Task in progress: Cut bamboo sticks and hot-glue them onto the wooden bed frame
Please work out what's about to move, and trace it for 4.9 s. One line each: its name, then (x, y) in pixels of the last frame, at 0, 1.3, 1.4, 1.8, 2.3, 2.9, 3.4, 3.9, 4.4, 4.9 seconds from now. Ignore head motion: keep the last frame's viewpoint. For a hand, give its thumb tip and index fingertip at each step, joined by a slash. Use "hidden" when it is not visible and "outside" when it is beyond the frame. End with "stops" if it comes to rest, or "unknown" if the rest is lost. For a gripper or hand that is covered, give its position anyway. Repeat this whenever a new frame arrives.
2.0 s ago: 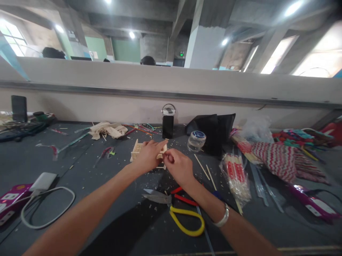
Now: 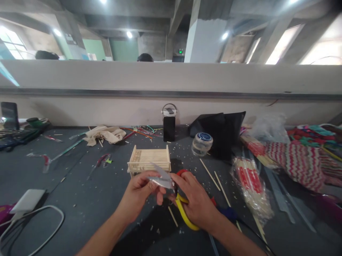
scissors with red and yellow handles: (175, 188) (175, 194) (175, 193) (176, 194) (175, 196) stops
left hand: (162, 180)/(161, 179) (159, 187)/(158, 193) (158, 188)/(157, 194) (158, 188)/(152, 196) (156, 186)/(155, 195) (156, 187)/(155, 197) (156, 191)/(154, 196) (153, 186)/(151, 197) (153, 187)/(152, 198) (155, 184)/(154, 193)
right hand: (172, 195)/(168, 177) (182, 197)/(167, 179) (182, 197)/(167, 179) (180, 196)/(166, 180) (179, 200)/(164, 182) (179, 202)/(164, 183) (179, 201)/(166, 185) (179, 201)/(163, 185) (179, 205)/(163, 188) (180, 204)/(166, 186)

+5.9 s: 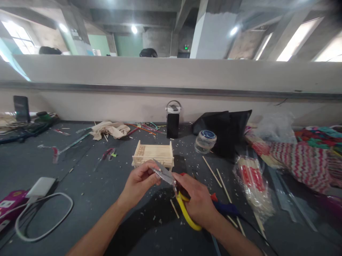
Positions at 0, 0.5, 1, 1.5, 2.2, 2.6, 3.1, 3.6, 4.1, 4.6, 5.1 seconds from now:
scissors with red and yellow handles: (176, 186) (178, 184) (178, 186) (177, 187) (178, 186) (185, 178) (180, 182) (177, 185) (183, 178) (192, 166) (189, 167)
short bamboo stick piece: hidden hidden hidden hidden hidden (162, 169) (160, 171) (164, 179) (168, 187) (164, 173) (164, 165)
left hand: (160, 175)/(160, 172) (160, 176)/(163, 177) (161, 178)/(163, 174) (162, 179)/(163, 177) (162, 179)/(162, 178) (159, 173)/(161, 167) (157, 168)/(154, 170) (160, 173)/(158, 169) (171, 188)/(168, 188) (164, 173)/(165, 170) (164, 165)/(162, 163)
right hand: (178, 191)/(170, 175) (182, 190)/(171, 172) (184, 191)/(171, 173) (184, 193)/(170, 175) (184, 193)/(172, 175) (186, 183)/(179, 168) (182, 186)/(175, 171) (183, 189)/(171, 172) (185, 182)/(179, 166) (190, 170)/(189, 157) (190, 173)/(186, 160)

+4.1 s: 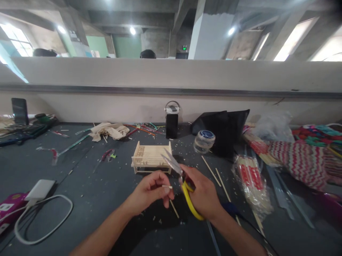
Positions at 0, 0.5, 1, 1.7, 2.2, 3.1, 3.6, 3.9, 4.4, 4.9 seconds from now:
scissors with red and yellow handles: (182, 178) (190, 166) (188, 166) (187, 166) (186, 167) (184, 168) (184, 171) (181, 176) (179, 182) (179, 184)
short bamboo stick piece: (167, 187) (163, 173) (163, 166) (165, 161) (166, 161) (166, 161) (164, 165) (162, 164) hidden hidden
left hand: (170, 188)/(167, 188) (163, 174)/(164, 170) (163, 165)/(161, 164) (166, 162)/(164, 160) (167, 162)/(166, 160) (167, 161)/(165, 159) (164, 166)/(163, 164) (164, 166)/(168, 165) (160, 174)/(163, 171) (159, 174)/(163, 173)
right hand: (184, 182)/(177, 166) (188, 170)/(187, 157) (189, 173)/(185, 160) (189, 175)/(183, 161) (188, 175)/(183, 162) (188, 176)/(182, 162) (186, 177)/(179, 164) (186, 183)/(176, 167) (184, 186)/(172, 170) (184, 187)/(171, 172)

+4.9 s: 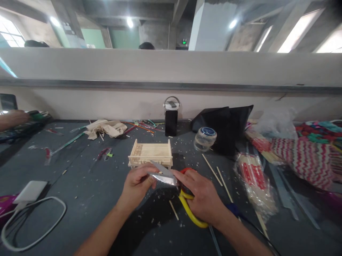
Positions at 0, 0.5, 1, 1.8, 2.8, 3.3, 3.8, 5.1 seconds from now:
scissors with red and yellow handles: (179, 185) (179, 186) (180, 187) (178, 188) (178, 188) (176, 191) stops
left hand: (157, 176)/(161, 175) (157, 176)/(161, 175) (161, 176)/(158, 188) (160, 179)/(158, 187) (158, 181)/(155, 187) (157, 184)/(153, 192) (158, 186)/(154, 191) (156, 180)/(148, 188)
right hand: (184, 188)/(171, 172) (183, 189)/(170, 172) (185, 191)/(171, 174) (184, 190)/(169, 174) (184, 192)/(169, 176) (181, 194)/(167, 177) (185, 194)/(169, 178) (178, 197)/(166, 181)

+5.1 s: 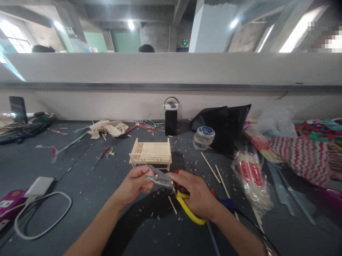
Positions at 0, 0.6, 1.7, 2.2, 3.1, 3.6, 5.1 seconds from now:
left hand: (155, 175)/(147, 183) (153, 176)/(149, 182) (155, 166)/(150, 176) (157, 166)/(153, 176) (154, 163)/(154, 176) (155, 164)/(151, 178) (155, 167)/(152, 172)
right hand: (176, 192)/(165, 177) (178, 192)/(165, 178) (180, 187)/(167, 173) stops

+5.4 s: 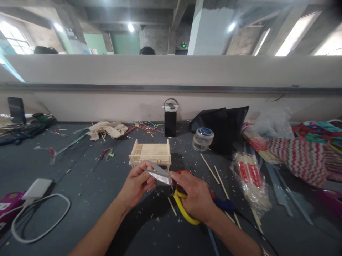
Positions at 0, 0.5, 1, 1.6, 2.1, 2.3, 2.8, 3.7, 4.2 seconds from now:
left hand: (154, 169)/(151, 175) (155, 170)/(152, 175) (155, 171)/(153, 176) (156, 171)/(156, 177) (160, 172)/(162, 173) (166, 177)/(169, 181) (155, 170)/(157, 171) (155, 178)/(154, 181) (154, 174)/(156, 177)

